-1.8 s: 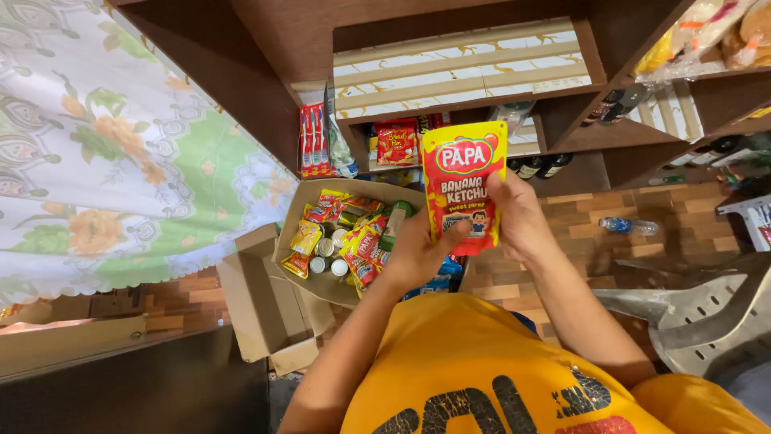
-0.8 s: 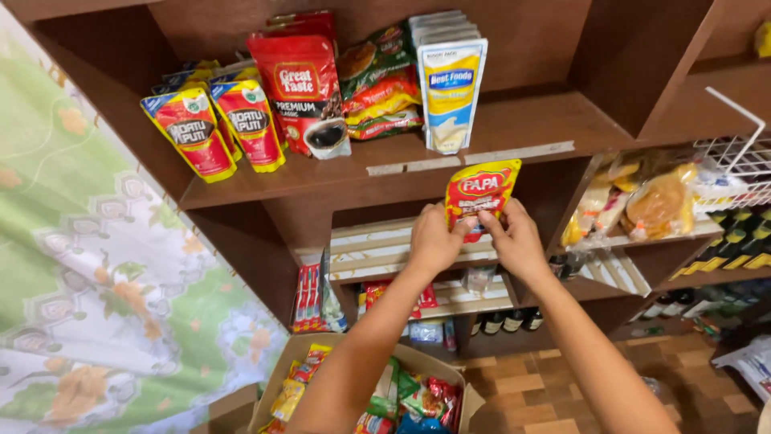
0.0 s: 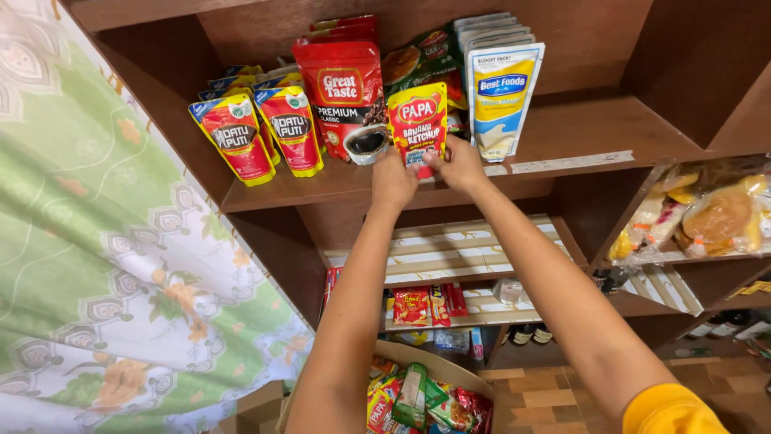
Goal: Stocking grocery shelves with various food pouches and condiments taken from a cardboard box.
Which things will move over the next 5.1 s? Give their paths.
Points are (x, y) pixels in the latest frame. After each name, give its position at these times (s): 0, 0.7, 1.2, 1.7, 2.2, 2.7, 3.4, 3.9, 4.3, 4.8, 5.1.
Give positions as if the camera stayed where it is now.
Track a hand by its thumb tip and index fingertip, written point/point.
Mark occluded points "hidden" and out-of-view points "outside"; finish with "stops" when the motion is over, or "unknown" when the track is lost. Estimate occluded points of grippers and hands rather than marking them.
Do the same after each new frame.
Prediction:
red and yellow Papa banana ketchup pouch: (419, 129) (422, 122) (415, 123) (412, 126) (421, 125) (423, 119) (422, 114) (419, 115) (397, 143) stops
left hand: (415, 166)/(401, 153) (418, 156)/(404, 167) (414, 168)/(408, 126) (419, 163)/(419, 148) (424, 167)/(426, 142) (423, 160)/(418, 156) (426, 159)/(422, 132) (428, 153)/(421, 128) (413, 248)/(412, 238) (373, 405)/(377, 409) (352, 378)/(345, 371)
right hand: (424, 157)/(429, 146) (428, 149)/(441, 140) (421, 150)/(440, 136) (425, 144)/(441, 131) (432, 142)/(446, 134) (431, 142)/(446, 125) (432, 140)/(456, 108) (431, 140)/(440, 116) (424, 241)/(425, 239) (383, 408)/(384, 399) (374, 390)/(376, 381)

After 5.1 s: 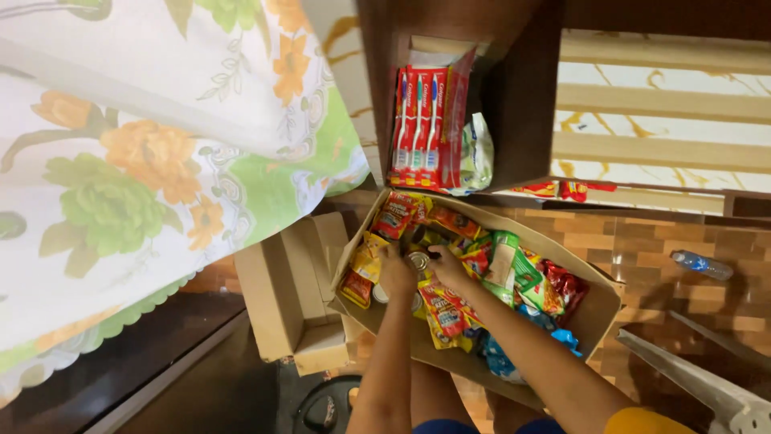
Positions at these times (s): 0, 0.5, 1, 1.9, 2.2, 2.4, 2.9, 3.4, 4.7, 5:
red and yellow Papa banana ketchup pouch: (396, 216) (404, 221) (444, 289) outside outside outside outside outside outside outside
left hand: (407, 255)/(397, 243) (403, 242)/(393, 233) (430, 291)/(421, 285) outside outside outside outside outside outside outside
right hand: (427, 264)/(427, 250) (409, 237)/(403, 237) (456, 279)/(454, 276) outside outside outside outside outside/(747, 423) outside outside

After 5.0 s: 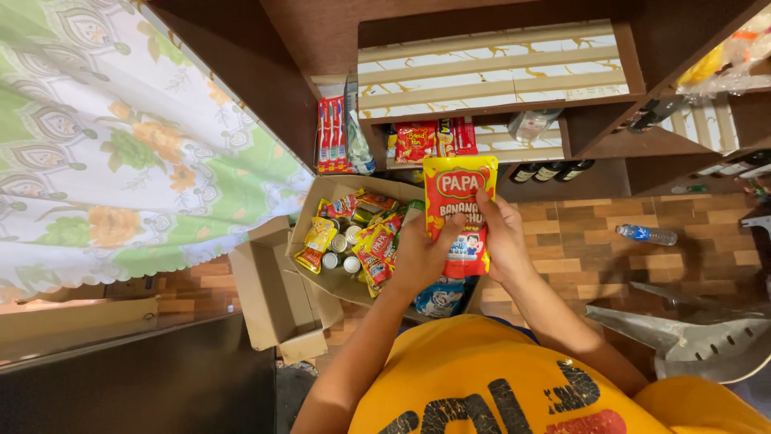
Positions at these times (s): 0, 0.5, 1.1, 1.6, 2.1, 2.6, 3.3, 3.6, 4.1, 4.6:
red and yellow Papa banana ketchup pouch: (460, 217) (453, 228) (449, 201) (452, 200) (460, 194) (458, 186) outside outside outside outside
left hand: (460, 218)/(462, 213) (426, 194)/(441, 201) (445, 199)/(449, 188) (458, 212)/(461, 213) (448, 214)/(445, 203) (464, 207)/(456, 201) outside outside outside outside
right hand: (484, 193)/(467, 193) (480, 192)/(459, 191) (469, 205)/(453, 199) (477, 195)/(461, 196) (470, 203)/(462, 197) (487, 186)/(470, 186) outside outside outside outside

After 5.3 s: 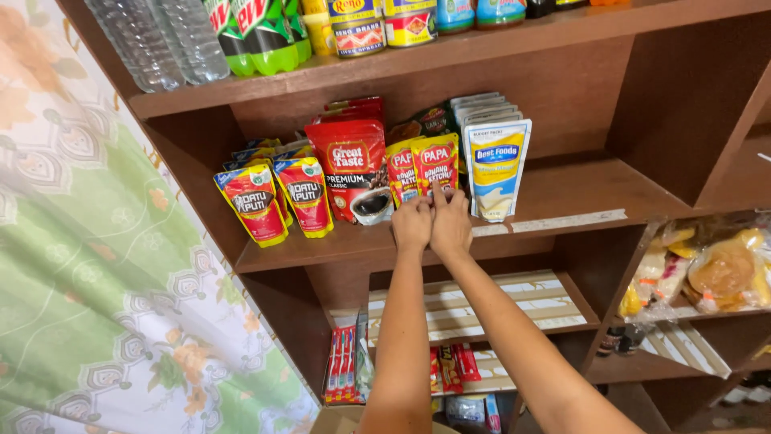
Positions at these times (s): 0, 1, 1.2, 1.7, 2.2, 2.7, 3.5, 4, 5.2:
red and yellow Papa banana ketchup pouch: (357, 408) (357, 408) (357, 408) (357, 408) (357, 408) (357, 408) (357, 408) (314, 373) (418, 333)
left hand: (425, 201)/(428, 199) (423, 207)/(429, 200) (424, 208)/(429, 202) (415, 209)/(415, 204) outside outside outside (353, 425)/(352, 418) (451, 423)/(451, 400)
right hand: (432, 207)/(434, 180) (429, 213)/(434, 187) (430, 212)/(434, 192) (430, 215)/(433, 203) (455, 398)/(441, 383) outside outside/(400, 433) (390, 415)/(384, 420) (468, 414)/(457, 396)

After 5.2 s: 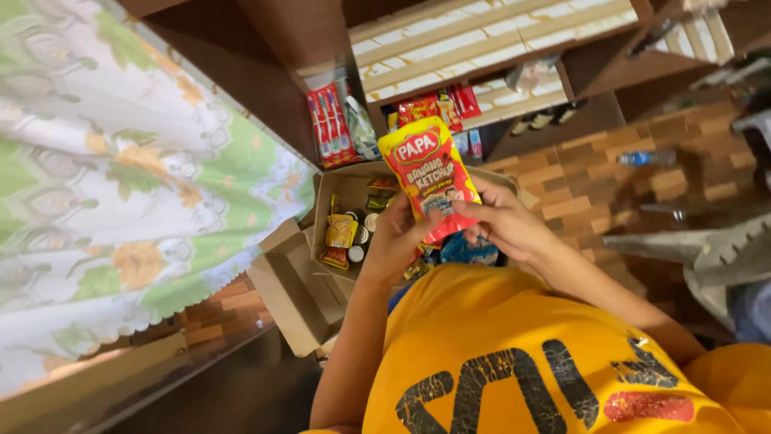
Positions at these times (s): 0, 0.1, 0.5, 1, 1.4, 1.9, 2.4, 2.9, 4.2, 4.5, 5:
red and yellow Papa banana ketchup pouch: (431, 178) (434, 171) (454, 180) (446, 189) (449, 194) (446, 167) (455, 163) (453, 176) (440, 173) (462, 158) (462, 167)
left hand: (436, 217)/(435, 191) (433, 202)/(437, 192) (423, 171)/(437, 192) (407, 166)/(428, 172) (420, 159)/(443, 165) (448, 184)/(446, 166) (425, 176)/(437, 186) (423, 175)/(437, 184) (417, 147)/(434, 144) (460, 194)/(468, 174) (454, 196)/(452, 172)
right hand: (456, 204)/(443, 185) (460, 198)/(447, 178) (477, 169)/(456, 170) (477, 153)/(452, 153) (466, 152)/(448, 142) (465, 164)/(446, 170) (459, 179)/(453, 166) (492, 164)/(464, 173) (452, 188)/(440, 182) (475, 169)/(460, 167) (472, 177)/(458, 174)

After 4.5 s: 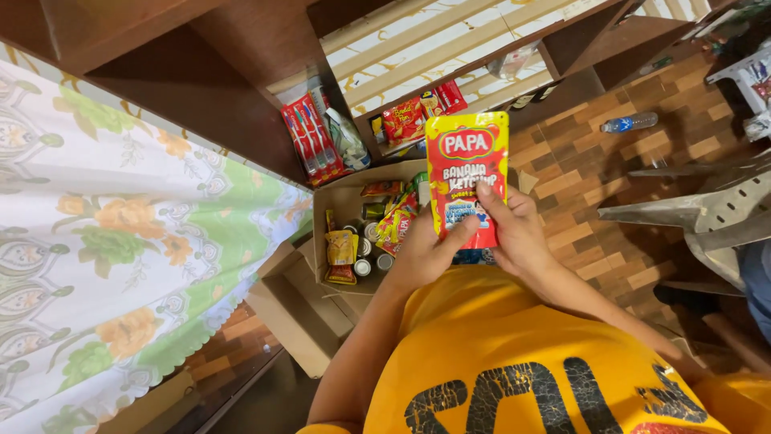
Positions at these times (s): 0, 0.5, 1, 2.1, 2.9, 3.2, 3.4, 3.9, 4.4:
red and yellow Papa banana ketchup pouch: (467, 180) (466, 186) (464, 204) (459, 194) (467, 189) (472, 194) (470, 194) (471, 206) (457, 211)
left hand: (472, 220)/(476, 196) (464, 219)/(456, 191) (434, 192)/(456, 191) (453, 194)/(461, 180) (448, 187)/(464, 186) (441, 188)/(460, 186) (439, 195)/(452, 199) (453, 192)/(466, 193) (429, 179)/(440, 204)
right hand: (481, 187)/(464, 186) (478, 194)/(462, 191) (487, 182)/(459, 189) (472, 192)/(455, 189) (499, 187)/(473, 181) (506, 184)/(476, 181) (498, 183)/(473, 182) (498, 178)/(474, 180) (481, 190)/(463, 183)

